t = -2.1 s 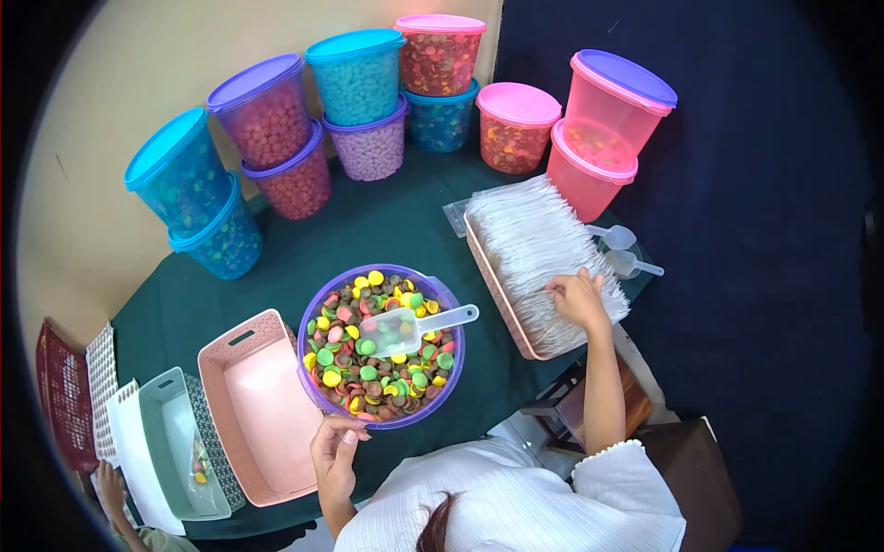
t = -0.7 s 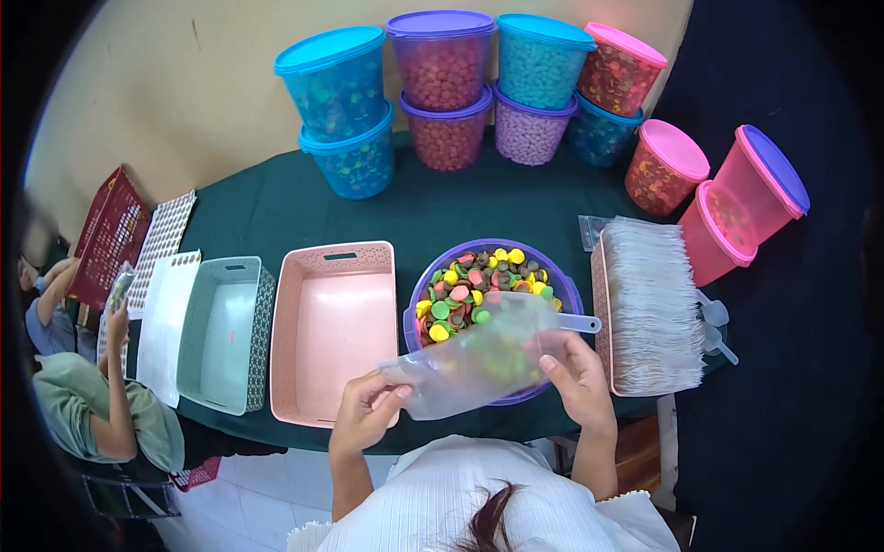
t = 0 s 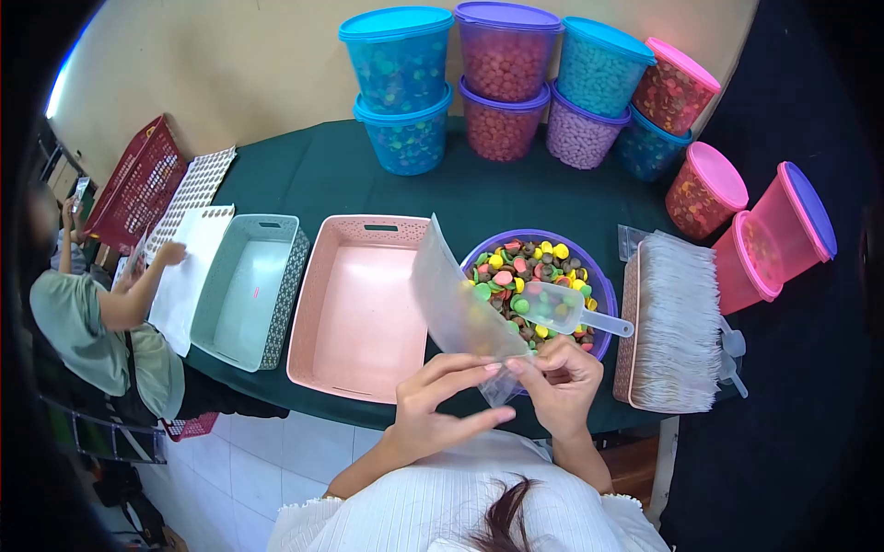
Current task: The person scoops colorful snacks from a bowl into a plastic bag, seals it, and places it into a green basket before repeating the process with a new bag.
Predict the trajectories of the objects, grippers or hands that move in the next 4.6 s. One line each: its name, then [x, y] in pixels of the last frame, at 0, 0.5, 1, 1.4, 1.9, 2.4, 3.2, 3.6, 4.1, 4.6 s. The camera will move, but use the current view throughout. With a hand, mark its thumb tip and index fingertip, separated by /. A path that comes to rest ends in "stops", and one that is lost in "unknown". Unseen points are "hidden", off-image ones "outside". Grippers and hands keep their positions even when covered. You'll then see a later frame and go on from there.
clear plastic zip bag: [463, 310] [479, 308] [484, 326] [504, 340] [513, 342] [479, 346] [465, 309] [459, 297] [491, 315] [474, 379]
left hand: [501, 410]/[490, 377] [481, 375]/[482, 361] [450, 376]/[432, 347] [445, 333]/[427, 291] [439, 319]/[429, 312] [390, 324]/[391, 344] [506, 371]/[501, 370] [515, 382]/[508, 391] [462, 413]/[421, 411] [492, 432]/[500, 321]
right hand: [511, 363]/[531, 374] [484, 377]/[520, 382] [535, 374]/[537, 339] [559, 386]/[566, 351] [557, 378]/[560, 334] [554, 355]/[549, 322] [514, 346]/[522, 314] [510, 349]/[527, 313] [535, 342]/[542, 301] [505, 380]/[508, 332]

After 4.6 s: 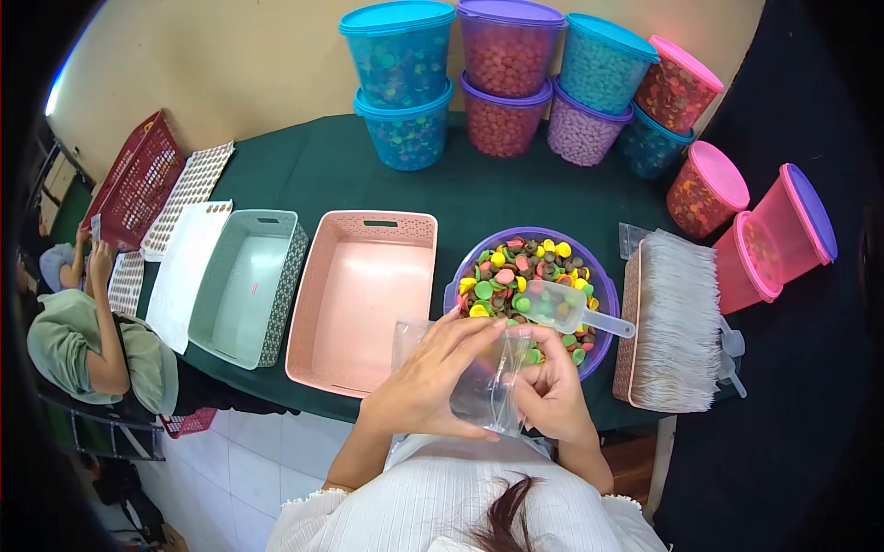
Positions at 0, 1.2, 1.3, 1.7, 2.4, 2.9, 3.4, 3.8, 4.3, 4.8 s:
clear plastic scoop: [569, 310] [570, 225] [555, 218] [551, 246] [555, 298] [547, 313] [555, 310] [585, 318] [587, 305] [561, 319]
clear plastic zip bag: [477, 379] [450, 373] [456, 377] [448, 380] [458, 364] [471, 358] [461, 368] [457, 369] [456, 368] [455, 360]
left hand: [494, 432]/[503, 321] [459, 422]/[457, 325] [463, 427]/[463, 328] [460, 427]/[458, 333] [482, 398]/[460, 319] [502, 391]/[471, 315] [490, 397]/[460, 317] [480, 402]/[456, 318] [480, 403]/[454, 318] [479, 396]/[453, 312]
right hand: [507, 381]/[511, 331] [585, 232]/[588, 223] [568, 222]/[569, 214] [575, 248]/[571, 240] [566, 289]/[575, 301] [560, 301]/[571, 308] [597, 322]/[589, 309] [616, 321]/[613, 308] [607, 314]/[615, 300] [576, 338]/[584, 318]

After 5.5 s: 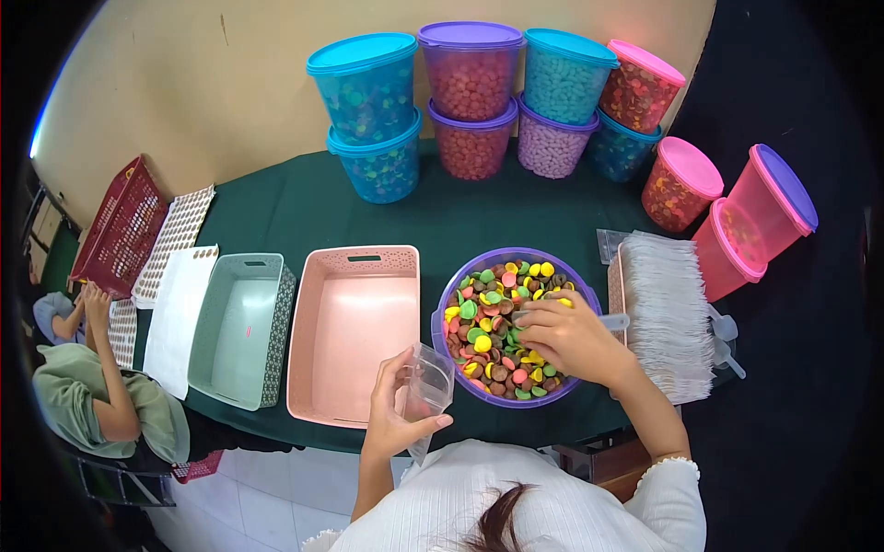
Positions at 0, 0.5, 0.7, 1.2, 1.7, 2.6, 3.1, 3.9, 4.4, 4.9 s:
clear plastic zip bag: [425, 391] [435, 380] [440, 377] [443, 378] [457, 372] [433, 399] [470, 449] [451, 516] outside outside
left hand: [452, 422]/[412, 350] [456, 415]/[419, 343] [459, 413]/[421, 338] [467, 413]/[427, 337] [483, 406]/[454, 330] [397, 399]/[434, 339] [397, 397]/[485, 377] [432, 473]/[444, 470] outside outside
right hand: [531, 350]/[525, 341] [626, 311]/[629, 299] [629, 300]/[612, 299] [600, 323]/[583, 329] [634, 316]/[613, 323] [620, 323]/[606, 316] [518, 416]/[517, 379] [487, 448]/[478, 455] outside outside

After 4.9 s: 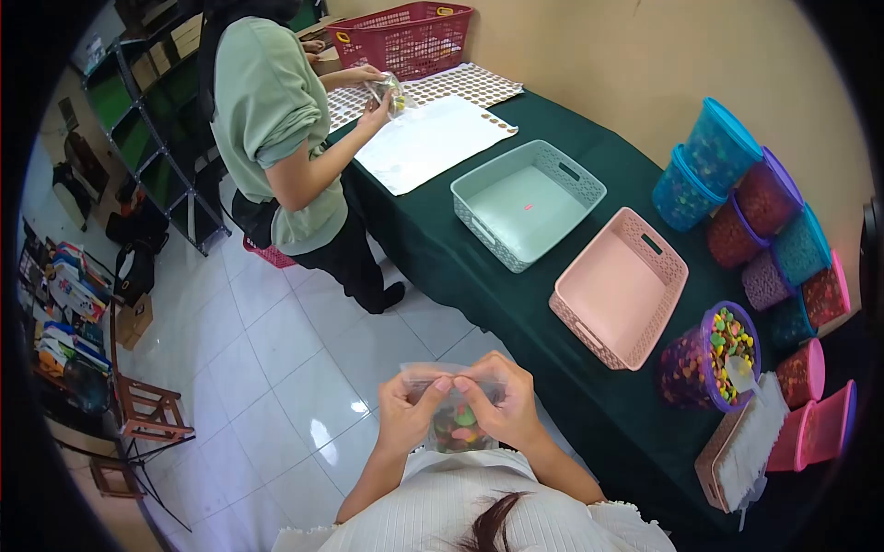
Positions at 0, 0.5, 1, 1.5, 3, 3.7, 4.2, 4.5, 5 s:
clear plastic zip bag: [456, 410] [446, 206] [491, 102] [522, 111] [680, 257] hidden hidden hidden hidden
clear plastic zip bag: hidden hidden hidden hidden hidden hidden hidden [782, 447] [768, 392]
left hand: [446, 387]/[451, 381] [435, 246]/[437, 245] [473, 154]/[474, 160] [494, 145]/[501, 141] [679, 475]/[686, 474] [722, 481]/[739, 470] [741, 460]/[748, 452] [736, 447]/[744, 438] [753, 430]/[756, 415]
right hand: [462, 384]/[469, 380] [458, 251]/[456, 249] [516, 152]/[505, 158] [544, 208]/[556, 205] outside [740, 528]/[740, 526] [758, 459]/[762, 453] [793, 442]/[795, 441] [767, 425]/[774, 426]

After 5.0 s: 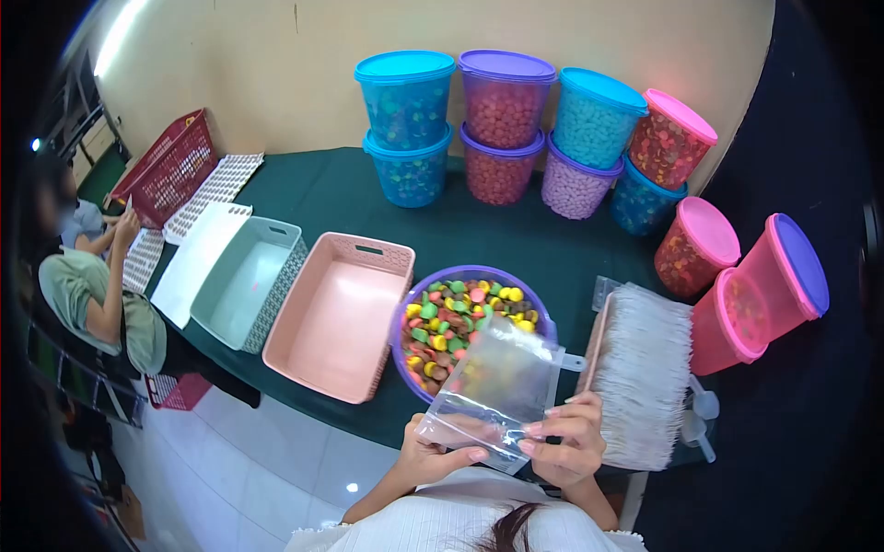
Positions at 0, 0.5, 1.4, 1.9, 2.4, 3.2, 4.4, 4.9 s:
clear plastic zip bag: [495, 393] [274, 350] [393, 367] [419, 382] [442, 378] [435, 337] [456, 346] [413, 412]
left hand: [482, 458]/[486, 432] [286, 390]/[282, 386] [320, 358]/[316, 338] [378, 359]/[379, 329] [381, 349]/[379, 333] [380, 315]/[380, 306] [344, 310]/[343, 320] [430, 456]/[432, 372]
right hand: [521, 440]/[523, 447] [312, 429]/[306, 391] [420, 408]/[407, 385] [449, 434]/[440, 413] [466, 423]/[477, 402] [458, 375]/[467, 354] [518, 358]/[521, 314] [449, 423]/[449, 373]

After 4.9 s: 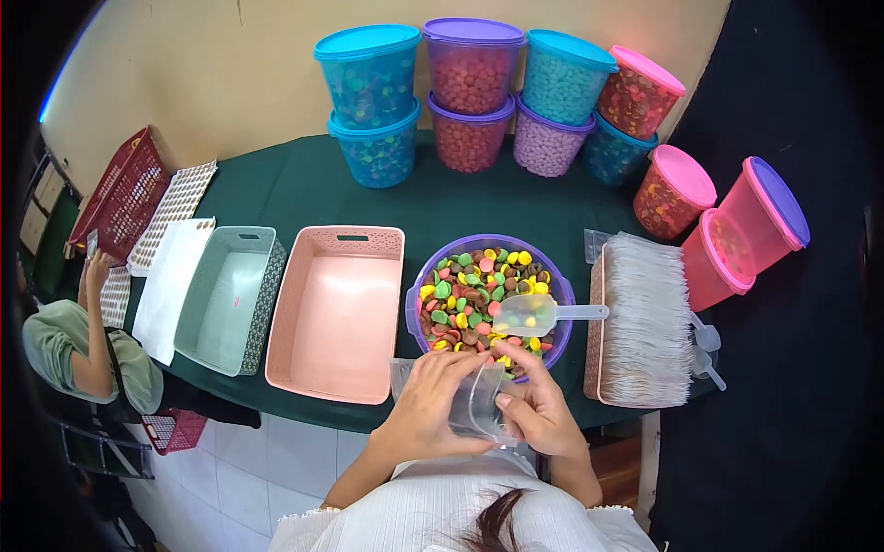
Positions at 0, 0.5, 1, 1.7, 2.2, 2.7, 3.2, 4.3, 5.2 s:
clear plastic scoop: [544, 315] [544, 311] [570, 285] [541, 245] [524, 243] [546, 259] [516, 291] [473, 296] [506, 272]
clear plastic zip bag: [467, 400] [396, 388] [404, 379] [394, 331] [393, 333] [406, 360] [406, 361] [439, 334] [391, 333]
left hand: [493, 440]/[482, 353] [430, 433]/[391, 350] [430, 429]/[408, 339] [399, 378]/[408, 300] [401, 380]/[404, 302] [420, 406]/[416, 328] [424, 395]/[418, 324] [475, 361]/[435, 299] [426, 355]/[389, 303]
right hand: [506, 402]/[495, 350] [572, 317]/[589, 293] [572, 291]/[571, 270] [547, 249]/[546, 235] [531, 244]/[525, 237] [552, 256]/[552, 245] [523, 281]/[522, 282] [485, 281]/[488, 275] [508, 263]/[511, 257]

